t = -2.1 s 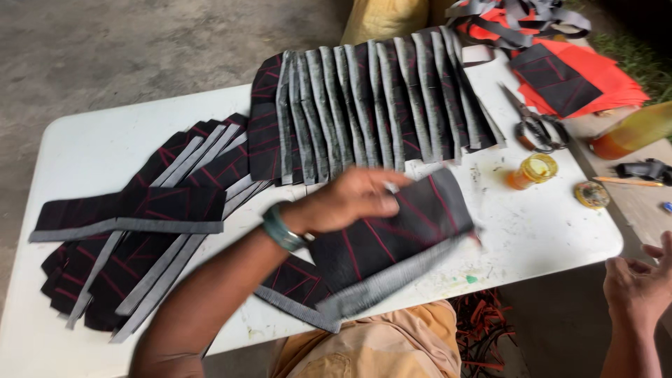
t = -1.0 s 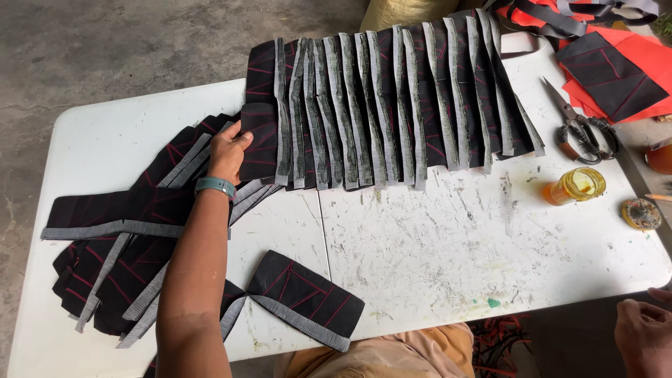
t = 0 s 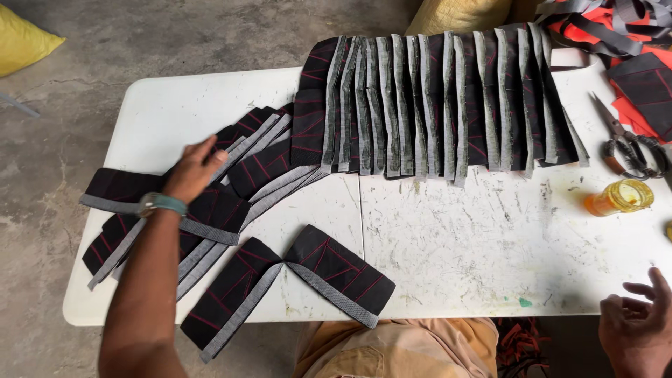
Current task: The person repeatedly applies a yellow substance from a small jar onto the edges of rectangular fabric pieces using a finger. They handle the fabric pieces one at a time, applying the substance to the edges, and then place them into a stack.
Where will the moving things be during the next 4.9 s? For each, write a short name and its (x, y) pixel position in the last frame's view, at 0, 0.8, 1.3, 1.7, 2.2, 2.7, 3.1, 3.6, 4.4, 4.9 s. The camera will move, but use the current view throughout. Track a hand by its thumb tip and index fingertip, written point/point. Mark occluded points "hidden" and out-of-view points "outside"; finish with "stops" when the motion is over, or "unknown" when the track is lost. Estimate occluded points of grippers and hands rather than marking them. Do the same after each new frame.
black red-lined fabric piece with grey edge: (163, 200) (450, 221) (526, 234) (532, 254) (541, 256) (533, 260) (529, 262) (535, 260) (522, 260) (531, 256)
left hand: (236, 169)/(217, 138) (416, 269)/(422, 245) (469, 286)/(490, 264) (527, 270)/(540, 252) (528, 268)/(540, 251) (524, 255)/(539, 240) (521, 258)/(534, 243) (521, 256)/(534, 242) (517, 252)/(533, 239) (522, 247)/(535, 235)
right hand: (617, 299)/(661, 276) (611, 228)/(614, 197) (639, 233)/(634, 200) outside (624, 301)/(619, 251) (547, 331)/(551, 268) (606, 308)/(612, 258) (595, 306)/(606, 255) (563, 306)/(572, 271) (610, 210)/(613, 195)

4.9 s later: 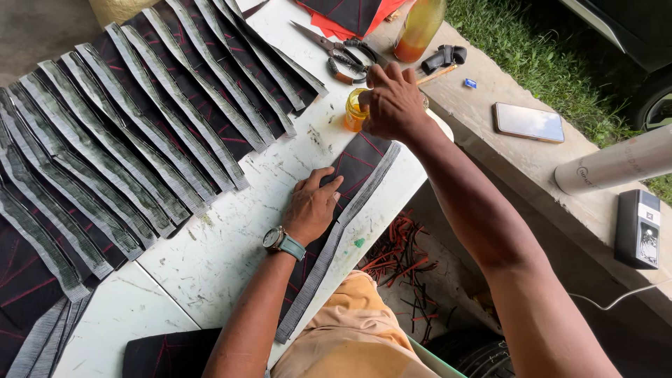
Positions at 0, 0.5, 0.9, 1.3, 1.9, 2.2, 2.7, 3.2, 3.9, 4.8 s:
black red-lined fabric piece with grey edge: (328, 223) (328, 220) (329, 222) (331, 217) (341, 198) (345, 198) (348, 205) (338, 204) stops
left hand: (335, 196)/(339, 178) (333, 195)/(336, 178) (333, 193)/(337, 175) (326, 213)/(329, 192) (327, 212)/(328, 190) (314, 251)/(322, 213) (312, 258)/(323, 222) (309, 256)/(321, 220) stops
right hand: (372, 124)/(366, 109) (408, 194)/(396, 134) (370, 266)/(349, 206) (396, 198)/(382, 169) (390, 115)/(358, 105) (417, 173)/(390, 129) (386, 283)/(361, 222) (344, 333)/(305, 287) (378, 269)/(355, 219) (345, 309)/(310, 286)

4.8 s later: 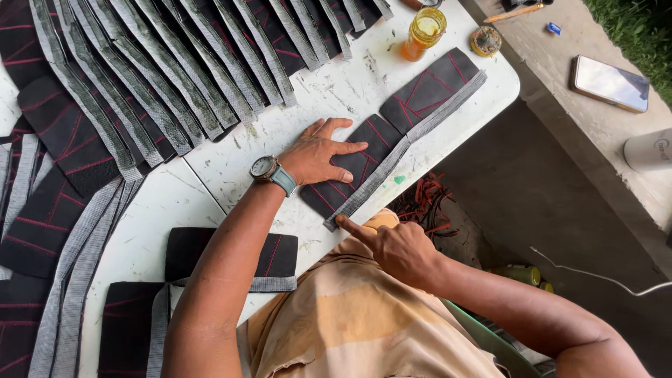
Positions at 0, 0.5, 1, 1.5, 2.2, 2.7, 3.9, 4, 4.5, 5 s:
black red-lined fabric piece with grey edge: (393, 130) (400, 133) (366, 149) outside outside (47, 129) stops
black red-lined fabric piece with grey edge: hidden hidden hidden hidden outside outside (230, 231) (282, 204) (340, 174) (366, 152)
left hand: (349, 185)/(364, 151) (353, 185)/(351, 138) (339, 166)/(338, 136) outside (28, 150)/(7, 138) (71, 235)/(19, 202) (206, 245)/(198, 223) (281, 199)/(277, 176) (375, 193)/(381, 160) (376, 161)/(389, 145)
right hand: (376, 244)/(346, 215) (401, 225)/(371, 194) (428, 185)/(429, 144) (479, 164)/(530, 115) (469, 173)/(506, 129) (456, 177)/(484, 134) (464, 82)/(473, 28) (443, 74)/(438, 26) (440, 66)/(426, 40) (482, 140)/(469, 72)

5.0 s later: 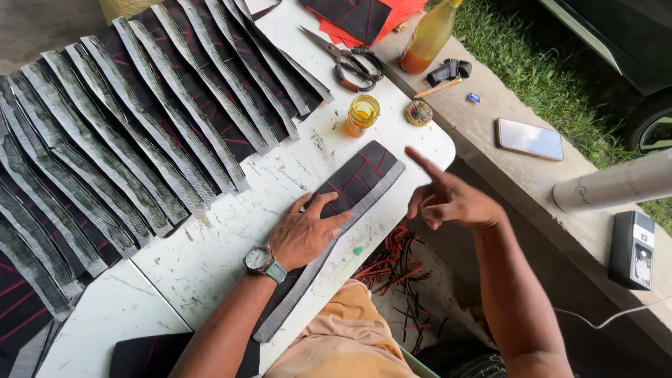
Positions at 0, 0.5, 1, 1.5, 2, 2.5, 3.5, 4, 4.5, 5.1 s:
black red-lined fabric piece with grey edge: (323, 229) (322, 227) (325, 227) (324, 224) (328, 226) (322, 224) (343, 190) (348, 193) (347, 196) (348, 203)
left hand: (337, 231)/(348, 213) (339, 231)/(349, 213) (335, 220)/(340, 202) (332, 221)/(338, 202) (329, 220)/(338, 202) (312, 241)/(321, 214) (322, 251)/(335, 223) (321, 243)/(334, 226) (320, 232)/(330, 222) (323, 232)/(330, 223)
right hand: (430, 209)/(410, 146) (410, 221)/(400, 168) (361, 279)/(344, 222) (413, 206)/(401, 161) (374, 258)/(351, 215) (373, 234)/(354, 204) (407, 233)/(377, 168) (378, 281)/(351, 223) (358, 291)/(344, 222) (368, 195)/(367, 179)

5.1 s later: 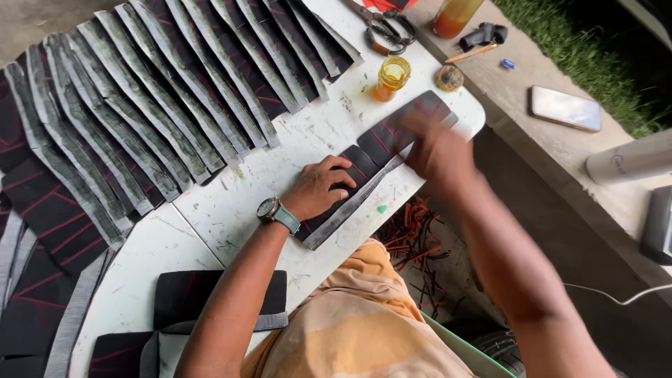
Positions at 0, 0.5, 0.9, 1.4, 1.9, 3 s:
left hand: (345, 193)/(352, 185) (348, 189)/(353, 182) (345, 189)/(352, 180) (346, 189)/(354, 180) (344, 189)/(353, 180) (345, 192)/(331, 156)
right hand: (393, 151)/(392, 136) (400, 86)/(396, 72) (395, 236)/(383, 172) (354, 277)/(343, 212) (333, 273)/(321, 237) (465, 143)/(453, 117)

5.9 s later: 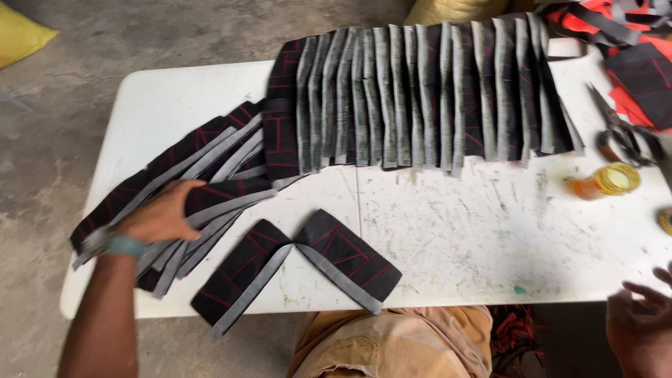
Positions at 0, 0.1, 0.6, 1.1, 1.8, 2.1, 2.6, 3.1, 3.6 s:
black red-lined fabric piece with grey edge: (189, 210) (189, 207) (440, 244) (478, 247) (497, 240) (493, 241) (496, 239) (495, 239) (520, 228)
left hand: (197, 239)/(198, 182) (201, 236)/(192, 174) (433, 273)/(452, 207) (522, 270)/(527, 230) (502, 240)/(520, 227) (504, 239)/(520, 225) (502, 239)/(520, 224) (502, 236)/(518, 221) (496, 232)/(511, 220)

